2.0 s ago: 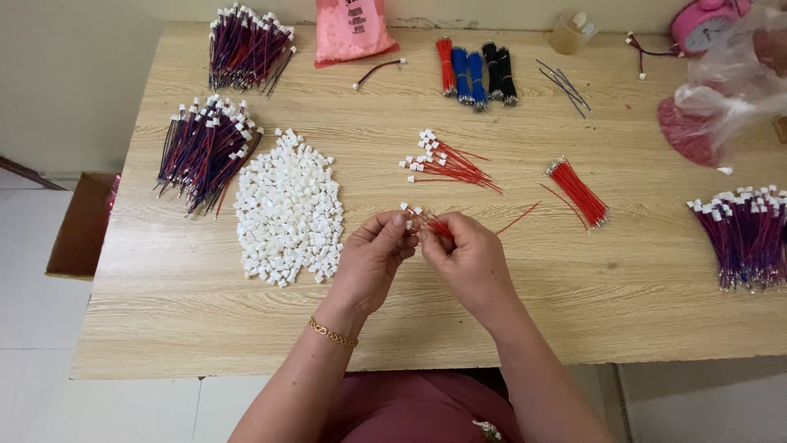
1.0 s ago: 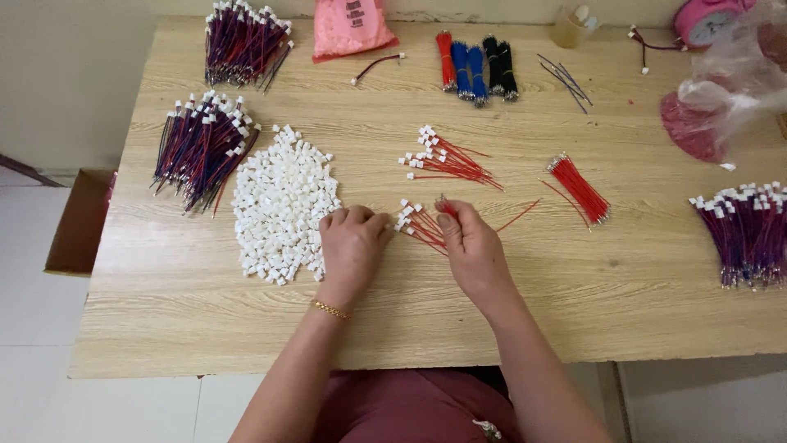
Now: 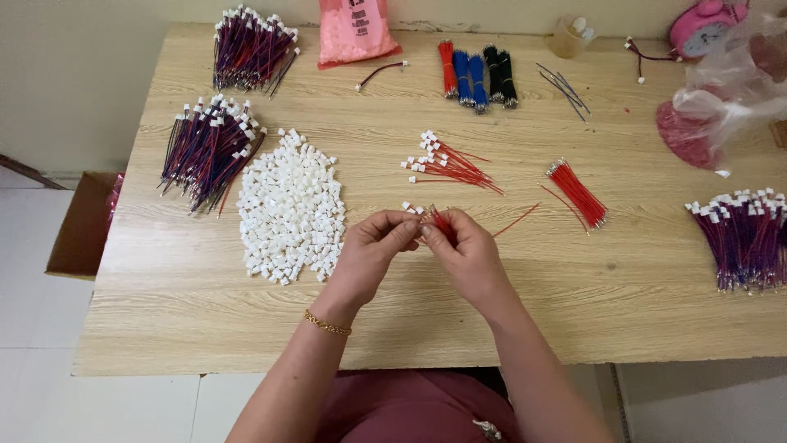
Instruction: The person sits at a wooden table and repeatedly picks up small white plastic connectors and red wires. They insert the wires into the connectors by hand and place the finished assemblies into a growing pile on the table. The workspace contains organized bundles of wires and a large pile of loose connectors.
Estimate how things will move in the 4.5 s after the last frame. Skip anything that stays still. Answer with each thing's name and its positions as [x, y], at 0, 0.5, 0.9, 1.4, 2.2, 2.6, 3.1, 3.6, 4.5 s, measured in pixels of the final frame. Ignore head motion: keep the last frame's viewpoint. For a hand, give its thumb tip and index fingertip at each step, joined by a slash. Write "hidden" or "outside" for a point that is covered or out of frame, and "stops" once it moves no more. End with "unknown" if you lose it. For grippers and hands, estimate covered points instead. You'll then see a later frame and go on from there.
small bunch of red wires: [441, 223] [443, 227] [442, 227] [435, 230] [496, 223] [498, 227] [501, 221] [472, 225] [456, 233]
left hand: [415, 222]/[420, 218] [403, 218]/[412, 209] [406, 219]/[414, 211] [413, 223]/[418, 215] [408, 231]/[406, 215] [328, 214]/[329, 200] [342, 219]/[337, 208] [351, 220]/[345, 209] [354, 218]/[354, 211]
right hand: [424, 225]/[424, 224] [424, 229]/[425, 231] [425, 232]/[427, 230] [423, 235]/[430, 234] [493, 237]/[496, 228] [493, 231]/[498, 231] [491, 216]/[489, 222] [460, 228]/[455, 226] [440, 239]/[439, 240]

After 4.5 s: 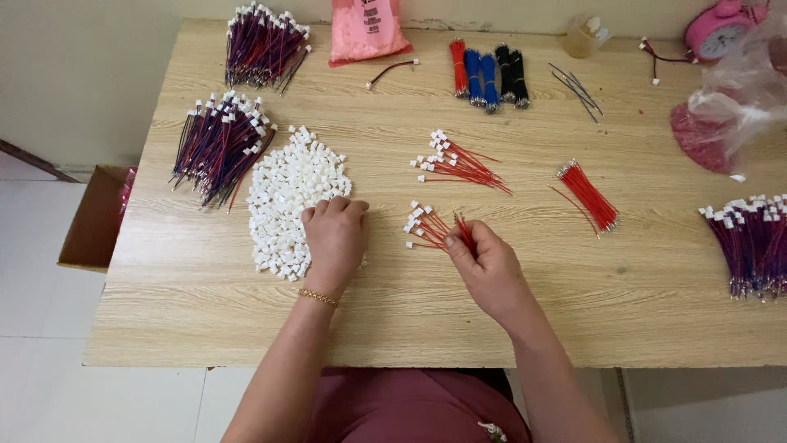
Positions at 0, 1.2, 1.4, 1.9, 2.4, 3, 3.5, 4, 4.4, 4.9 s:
small bunch of red wires: [466, 233] [454, 232] [453, 233] [452, 232] [457, 234] [469, 225] [470, 230] [495, 224] [504, 222] [453, 236]
left hand: [363, 215]/[363, 208] [412, 231]/[421, 217] [413, 232]/[419, 217] [412, 233]/[418, 218] [408, 231]/[416, 219] [418, 234]/[422, 228] [416, 226]/[417, 224] [439, 269]/[434, 269] [415, 262]/[424, 253] [406, 227]/[410, 212]
right hand: [450, 238]/[449, 239] [439, 239]/[444, 239] [438, 239]/[444, 238] [441, 237]/[440, 238] [441, 239]/[442, 242] [451, 222]/[450, 227] [459, 220]/[453, 221] [464, 212]/[455, 212] [471, 211]/[467, 212] [432, 233]/[433, 232]

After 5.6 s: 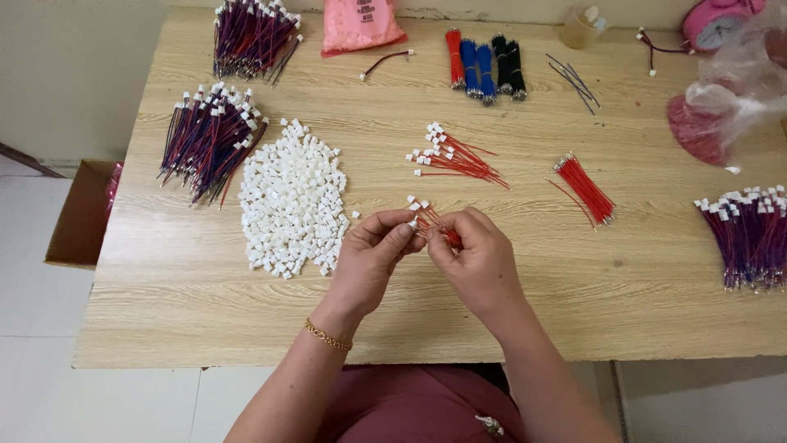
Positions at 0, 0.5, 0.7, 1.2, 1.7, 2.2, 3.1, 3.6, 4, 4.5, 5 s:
small bunch of red wires: [451, 237] [444, 238] [449, 229] [455, 226] [439, 226] [450, 230] [443, 231] [440, 235] [436, 232] [451, 216] [465, 210]
white plastic connector: [355, 214] [355, 214] [355, 214] [373, 217] [391, 221] [410, 224] [416, 225] [422, 231] [419, 227] hidden hidden
left hand: [407, 227]/[412, 214] [417, 228]/[420, 218] [417, 223]/[420, 216] [360, 216]/[360, 217] [420, 228]/[421, 218] [409, 232]/[414, 216] [412, 227]/[417, 218] [415, 233]/[420, 225] [413, 232]/[416, 223] [346, 224]/[342, 213] [361, 223]/[364, 218]
right hand: [431, 231]/[434, 228] [426, 237]/[432, 231] [443, 220]/[444, 215] [447, 221]/[442, 224] [430, 225]/[427, 227] [430, 232]/[435, 228] [428, 234]/[433, 230] [429, 239]/[432, 236] [424, 237]/[427, 231] [444, 210]/[437, 208] [457, 211]/[458, 209]

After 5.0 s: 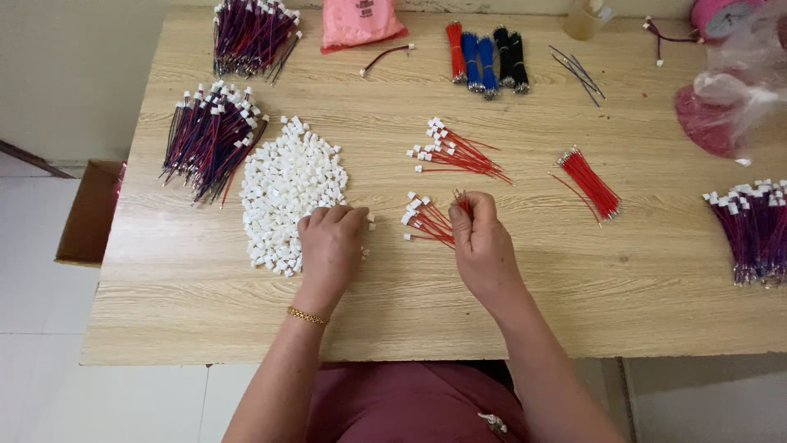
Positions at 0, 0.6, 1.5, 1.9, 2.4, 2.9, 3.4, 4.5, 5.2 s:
small bunch of red wires: [465, 207] [440, 222] [451, 223] [451, 224] [446, 227] [453, 218] [470, 214] [448, 232] [446, 233]
white plastic connector: [370, 218] [385, 219] [410, 220] [411, 220] [419, 227] [404, 208] [396, 207] stops
left hand: [361, 221]/[365, 215] [377, 218]/[377, 217] [405, 221]/[411, 209] [406, 224]/[412, 209] [415, 227]/[420, 217] [399, 216]/[402, 197] [365, 232]/[361, 225] [405, 213]/[412, 212] [408, 215]/[411, 217]
right hand: [457, 208]/[458, 206] [430, 223]/[423, 229] [431, 229]/[433, 228] [433, 229]/[437, 226] [433, 228]/[441, 226] [445, 212]/[442, 212] [461, 215]/[459, 204] [429, 232]/[432, 233] [429, 226]/[437, 233]

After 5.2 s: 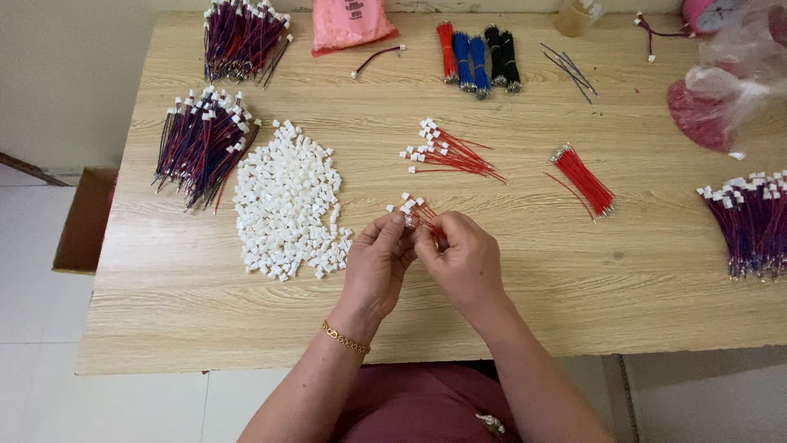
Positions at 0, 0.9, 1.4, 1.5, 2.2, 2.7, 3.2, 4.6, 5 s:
small bunch of red wires: [438, 234] [431, 220] [454, 209] [453, 211] [433, 227] [439, 224] [438, 226] stops
left hand: [400, 216]/[403, 218] [406, 220]/[408, 215] [352, 235]/[349, 229] [351, 233]/[352, 231] [404, 227]/[406, 217] [409, 228]/[413, 218] [396, 219]/[403, 214] [404, 230]/[407, 215] [404, 229]/[409, 216]
right hand: [420, 227]/[428, 233] [424, 222]/[425, 224] [445, 212]/[447, 199] [448, 211]/[447, 208] [419, 226]/[419, 227] [422, 228]/[422, 226] [419, 228]/[419, 228] [423, 228]/[426, 232] [421, 232]/[426, 234]

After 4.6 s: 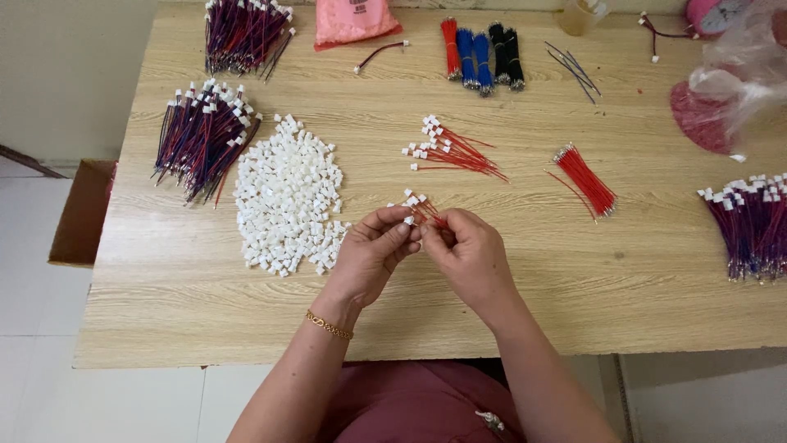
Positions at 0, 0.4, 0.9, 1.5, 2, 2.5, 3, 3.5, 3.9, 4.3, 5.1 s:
small bunch of red wires: [443, 225] [439, 228] [435, 228] [446, 207] [435, 223] [426, 222] [431, 222] [436, 224] stops
left hand: [407, 227]/[409, 212] [407, 226]/[411, 213] [412, 228]/[417, 215] [365, 256]/[361, 228] [378, 231]/[382, 224] [411, 223]/[414, 218] [406, 221]/[409, 216] [397, 217]/[400, 210] [398, 224]/[406, 209] [400, 225]/[409, 213] [412, 224]/[419, 213]
right hand: [427, 225]/[428, 229] [424, 229]/[429, 231] [419, 229]/[425, 231] [444, 203]/[438, 193] [422, 222]/[422, 221] [416, 228]/[416, 231] [421, 225]/[419, 227] [417, 227]/[417, 220] [420, 229]/[418, 229] [420, 231]/[422, 232] [421, 228]/[424, 229]

